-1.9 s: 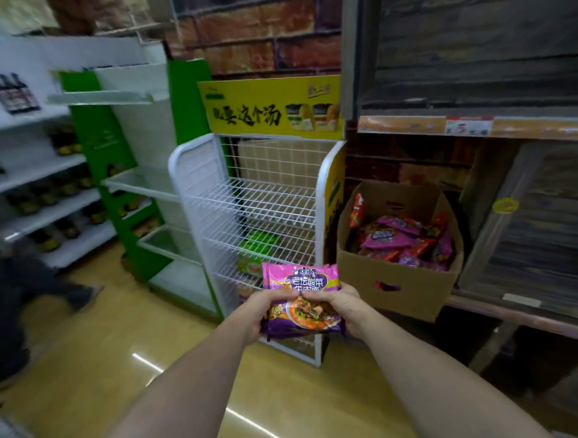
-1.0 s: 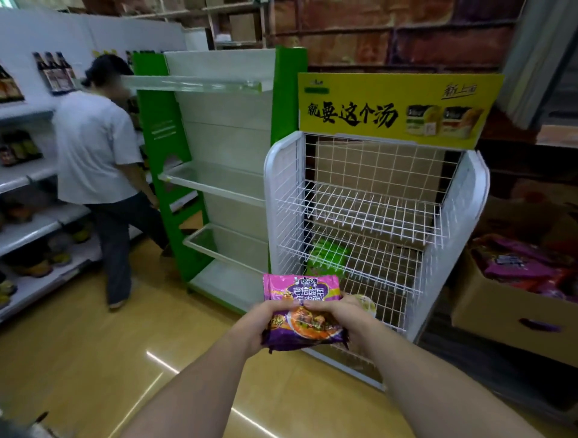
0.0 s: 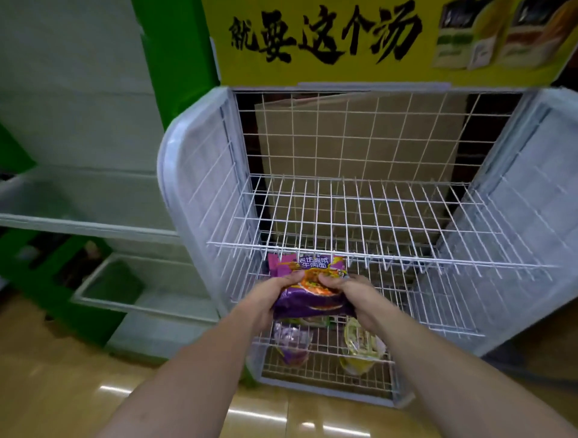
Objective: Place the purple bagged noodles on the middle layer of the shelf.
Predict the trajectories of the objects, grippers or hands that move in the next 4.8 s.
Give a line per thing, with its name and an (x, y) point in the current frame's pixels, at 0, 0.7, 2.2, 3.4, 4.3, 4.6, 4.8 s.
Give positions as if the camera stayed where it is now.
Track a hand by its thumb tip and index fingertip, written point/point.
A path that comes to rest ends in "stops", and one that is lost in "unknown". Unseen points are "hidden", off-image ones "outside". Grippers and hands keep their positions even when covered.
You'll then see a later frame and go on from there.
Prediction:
purple bagged noodles: (310, 285) (320, 238) (321, 231) stops
left hand: (310, 279)/(306, 282) (320, 251)/(305, 230) (325, 291)/(290, 259) outside outside/(575, 212) outside/(571, 225) outside
right hand: (312, 280)/(334, 279) (317, 249)/(337, 230) (346, 299)/(379, 279) outside outside outside outside

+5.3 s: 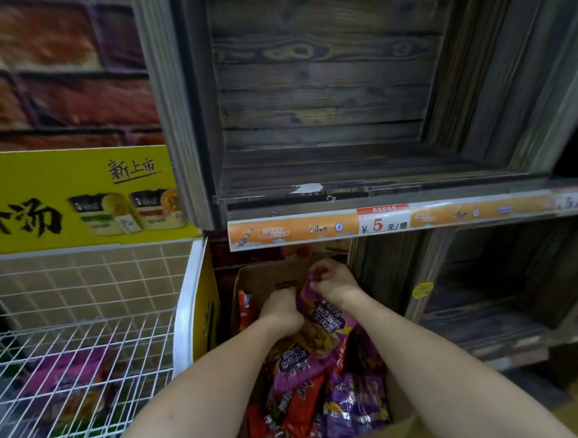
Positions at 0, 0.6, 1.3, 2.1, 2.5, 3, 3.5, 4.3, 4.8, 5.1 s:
purple bagged noodles: (321, 323) (283, 334) (316, 308) (324, 356) outside outside outside outside (50, 434) (73, 399)
left hand: (305, 317)/(301, 299) (277, 314)/(256, 305) (292, 281)/(294, 287) (316, 386)/(310, 358) outside outside unknown
right hand: (311, 284)/(310, 275) (320, 349)/(331, 352) (316, 278)/(305, 269) (349, 334)/(381, 353) outside unknown

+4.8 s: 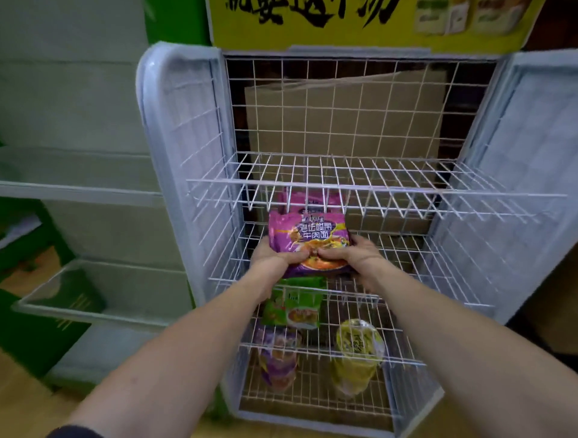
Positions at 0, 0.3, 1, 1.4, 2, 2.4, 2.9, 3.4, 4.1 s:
left hand: (313, 255)/(292, 242) (314, 254)/(286, 224) (307, 253)/(279, 228) (306, 252)/(278, 230) (329, 262)/(281, 225) outside/(475, 146) outside outside outside
right hand: (315, 256)/(330, 242) (313, 257)/(332, 234) (311, 254)/(331, 234) (312, 253)/(333, 235) (351, 261)/(381, 241) outside outside outside outside

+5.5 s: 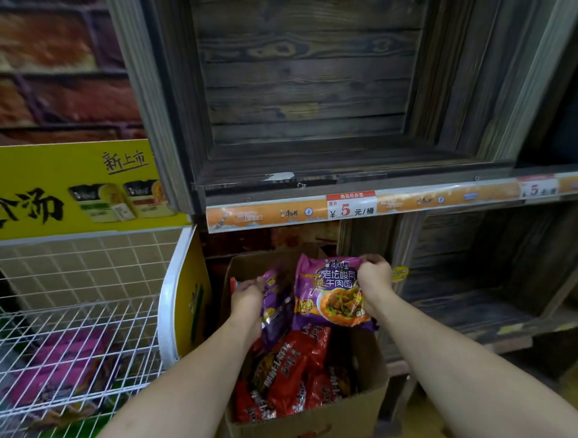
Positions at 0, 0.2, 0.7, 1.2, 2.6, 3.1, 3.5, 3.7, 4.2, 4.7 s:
purple bagged noodles: (316, 296) (317, 298) (308, 310) (301, 326) outside outside outside outside outside (5, 427)
left hand: (263, 279)/(266, 282) (279, 272)/(286, 282) (303, 306)/(294, 297) (288, 323)/(287, 312) outside unknown
right hand: (359, 269)/(353, 261) (349, 271)/(343, 263) (342, 274)/(341, 277) (341, 314)/(333, 319) unknown

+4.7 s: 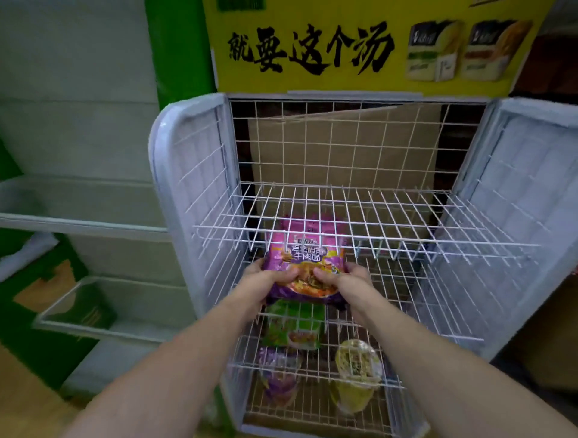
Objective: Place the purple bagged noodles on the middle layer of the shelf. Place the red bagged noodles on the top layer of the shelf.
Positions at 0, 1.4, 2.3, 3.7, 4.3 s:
purple bagged noodles: (307, 266) (307, 282) (305, 288) stops
left hand: (301, 278)/(288, 266) (298, 304)/(284, 277) (531, 303)/(472, 226) outside/(569, 266) outside/(540, 211)
right hand: (312, 278)/(322, 270) (310, 306)/(329, 281) outside outside outside

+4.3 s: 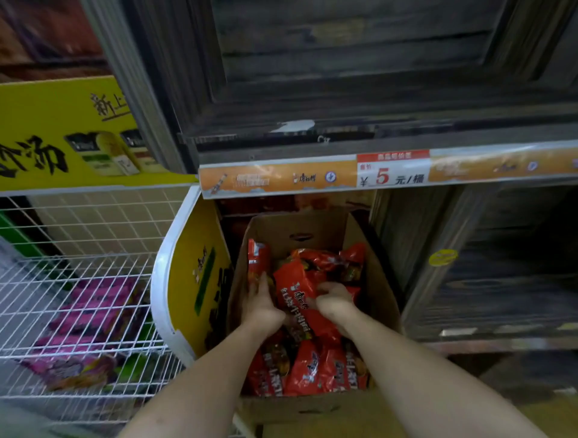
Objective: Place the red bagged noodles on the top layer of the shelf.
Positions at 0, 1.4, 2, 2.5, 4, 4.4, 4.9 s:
red bagged noodles: (300, 298) (327, 263) (314, 265) (312, 305) outside outside (48, 248)
left hand: (297, 319)/(264, 273) (274, 261)/(260, 260) (277, 241)/(291, 257) (314, 320)/(305, 292) outside outside (28, 261)/(22, 239)
right hand: (307, 300)/(315, 287) (333, 260)/(351, 241) (316, 261)/(318, 232) (311, 287)/(376, 263) outside outside (33, 268)/(73, 237)

